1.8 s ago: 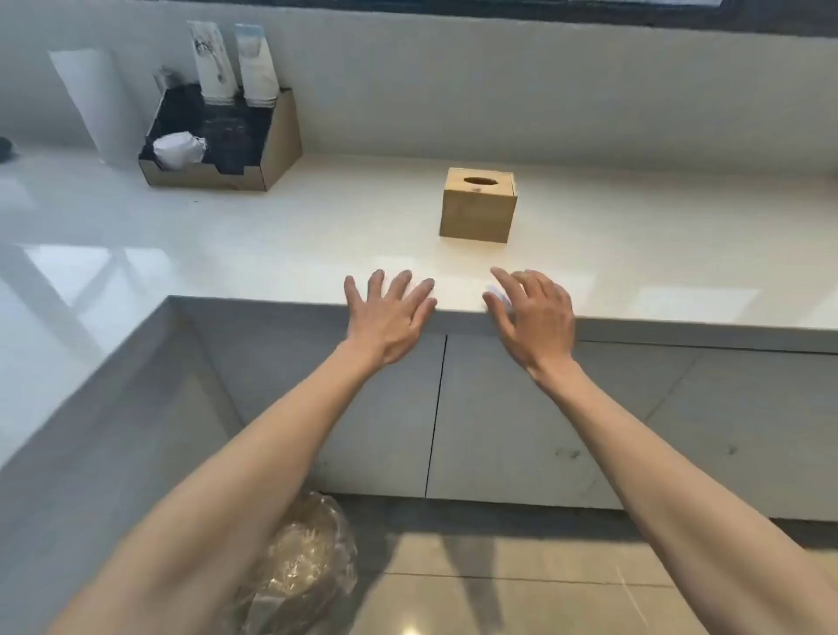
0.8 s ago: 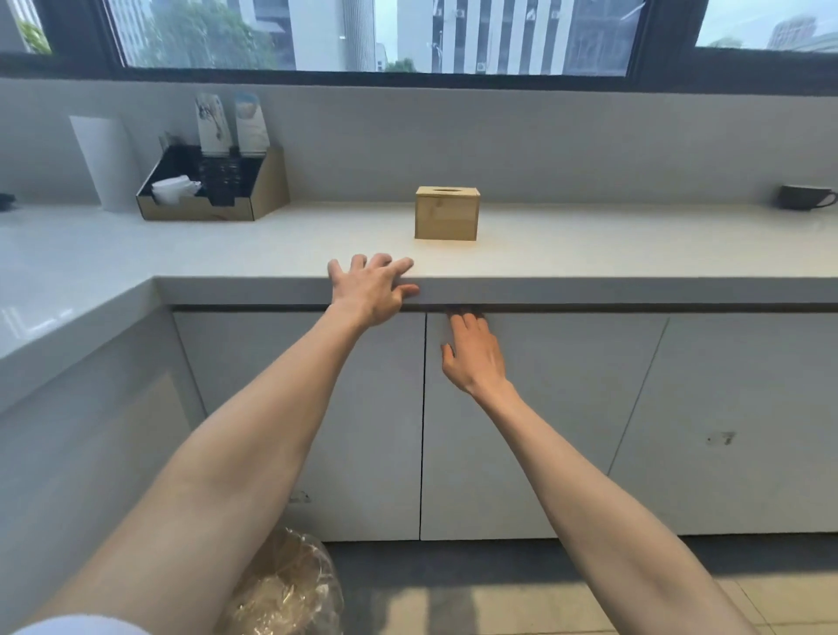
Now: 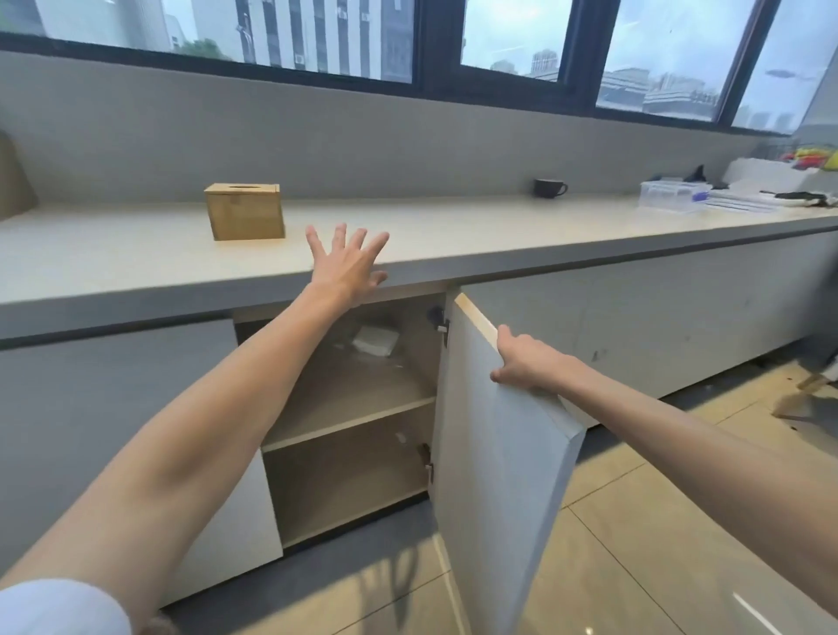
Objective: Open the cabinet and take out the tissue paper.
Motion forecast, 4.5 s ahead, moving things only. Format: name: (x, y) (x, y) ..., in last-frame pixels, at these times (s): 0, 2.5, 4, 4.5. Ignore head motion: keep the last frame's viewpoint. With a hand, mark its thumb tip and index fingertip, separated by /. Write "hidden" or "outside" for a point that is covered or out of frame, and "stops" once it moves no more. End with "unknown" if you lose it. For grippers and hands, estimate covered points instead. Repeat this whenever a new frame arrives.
white cabinet door: (498, 465) (510, 402) (386, 470) (356, 442)
clear plastic bag of white tissues: (375, 340) (382, 331) (285, 271) (199, 221)
left hand: (384, 275)/(382, 238) (389, 333)/(400, 328) (290, 265)/(305, 255) (196, 220)/(221, 216)
right hand: (497, 371)/(509, 334) (448, 308)/(479, 302) (317, 408)/(320, 385) (250, 374)/(253, 270)

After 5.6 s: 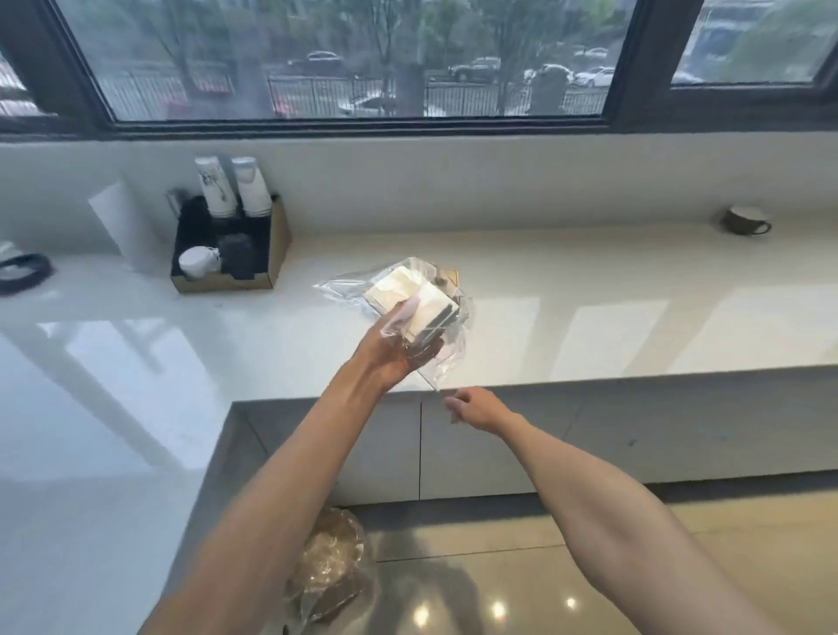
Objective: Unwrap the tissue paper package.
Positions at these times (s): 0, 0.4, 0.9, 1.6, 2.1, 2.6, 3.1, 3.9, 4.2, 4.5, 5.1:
clear plastic bag of white tissues: (410, 304) (328, 135) (399, 53) outside outside (480, 57) (499, 93) (503, 67) (503, 49) (472, 68) (472, 83)
left hand: (420, 303)/(430, 306) (351, 107)/(339, 163) (436, 58)/(401, 107) outside/(488, 30) (448, 24)/outside (440, 26)/(470, 12) (476, 27)/(510, 28) outside outside outside outside/(445, 5)
right hand: (446, 402)/(450, 414) (469, 80)/(461, 111) (512, 53)/(481, 4) outside outside (524, 121)/(524, 134) (505, 161)/(485, 174) (502, 147)/(495, 141) (523, 132)/(497, 138) (492, 143)/(483, 144) (480, 154)/(478, 150)

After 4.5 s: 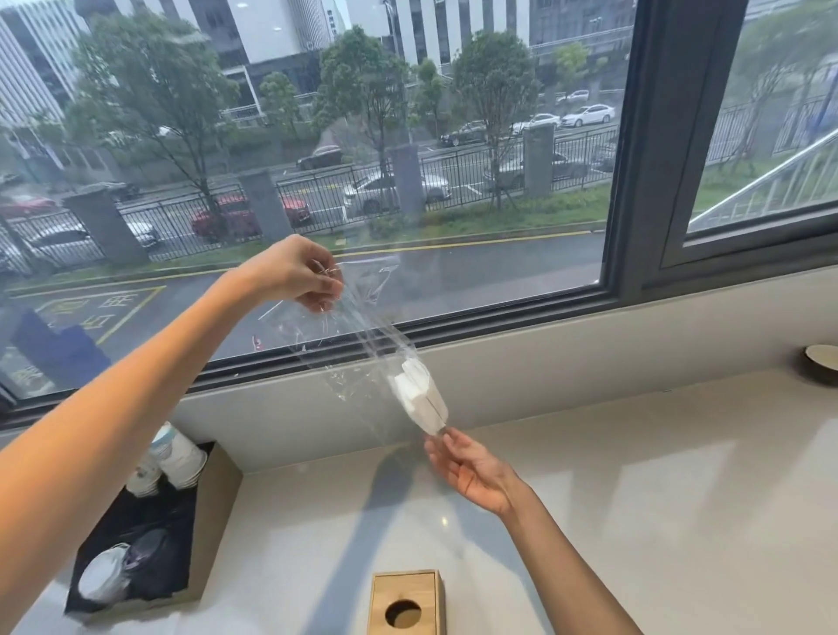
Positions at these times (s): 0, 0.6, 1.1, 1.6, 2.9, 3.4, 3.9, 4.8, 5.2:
clear plastic bag of white tissues: (390, 364) (394, 382) (397, 386) (405, 372) (360, 367) (389, 369) (415, 326) (571, 539) (581, 502)
left hand: (338, 288)/(335, 289) (331, 302)/(333, 301) (325, 298)/(331, 297) (318, 287)/(317, 289) (352, 257)/(356, 262) (300, 280)/(304, 276) (320, 247)/(326, 239) (565, 538)/(547, 507) (519, 444)/(515, 443)
right hand: (442, 444)/(433, 432) (425, 472)/(426, 445) (418, 463)/(419, 435) (446, 431)/(448, 417) (376, 282)/(384, 267) (440, 261)/(443, 264) (490, 219)/(489, 224) (553, 469)/(528, 427) (577, 433)/(554, 415)

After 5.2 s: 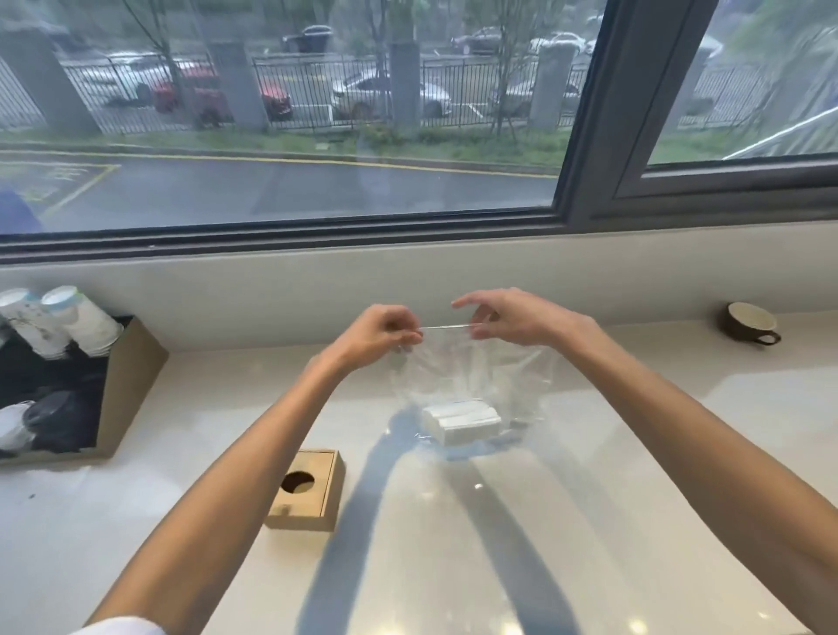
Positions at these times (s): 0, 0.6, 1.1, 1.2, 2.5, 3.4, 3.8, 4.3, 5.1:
clear plastic bag of white tissues: (465, 397) (422, 415) (397, 418) (394, 419) (345, 143) (319, 114) (366, 80) (349, 89) (233, 84)
left hand: (418, 339)/(416, 338) (368, 369)/(371, 361) (366, 371)/(363, 363) (363, 378)/(364, 365) outside outside outside (274, 2)/outside outside
right hand: (475, 334)/(459, 316) (480, 374)/(480, 373) (384, 357)/(386, 341) (380, 367)/(386, 354) outside outside outside outside outside

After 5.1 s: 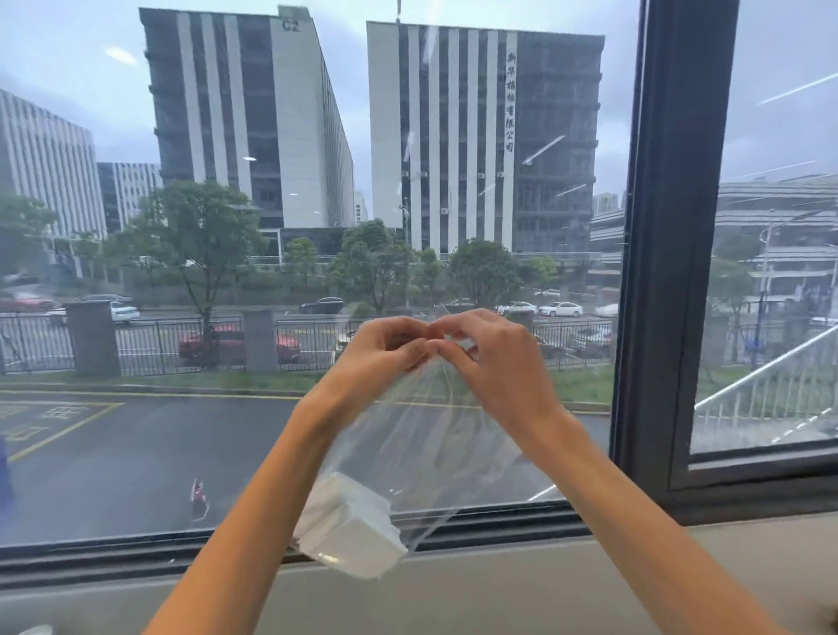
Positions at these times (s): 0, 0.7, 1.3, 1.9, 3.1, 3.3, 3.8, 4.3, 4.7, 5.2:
clear plastic bag of white tissues: (386, 478) (417, 482) (403, 492) (412, 489) (432, 498) (449, 480) (479, 492) (480, 488) (484, 509) (450, 495)
left hand: (433, 343)/(442, 339) (379, 342)/(409, 318) (364, 335)/(389, 317) (387, 331)/(408, 311) (414, 355)/(433, 333) (426, 337)/(442, 317) (441, 341)/(458, 321) (439, 339)/(454, 320) (450, 351)/(474, 328) (409, 354)/(427, 340)
right hand: (427, 339)/(431, 327) (455, 277)/(456, 279) (472, 302)/(484, 298) (473, 319)/(486, 316) (475, 331)/(480, 333) (505, 304)/(522, 294) (537, 316)/(545, 307) (560, 313)/(564, 315) (553, 350)/(560, 346) (539, 425)/(540, 397)

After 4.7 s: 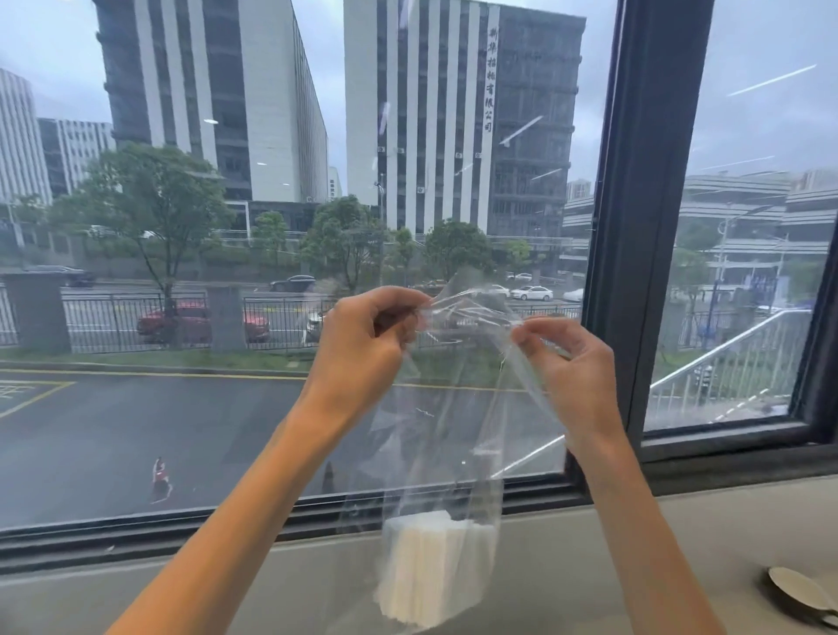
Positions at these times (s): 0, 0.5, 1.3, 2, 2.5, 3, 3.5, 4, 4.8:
clear plastic bag of white tissues: (435, 491) (401, 477) (321, 443) (419, 471) (375, 472) (406, 501) (491, 528) outside outside
left hand: (405, 326)/(430, 301) (361, 328)/(380, 313) (226, 310)/(213, 284) (391, 254)/(359, 258) (339, 192)/(313, 197) (402, 319)/(397, 318) (433, 367)/(424, 356) (488, 622)/(466, 614) outside
right hand: (514, 326)/(521, 322) (497, 404)/(500, 375) (327, 318)/(315, 311) (469, 362)/(449, 367) (438, 341)/(399, 353) (443, 376)/(410, 389) (559, 404)/(518, 412) outside outside

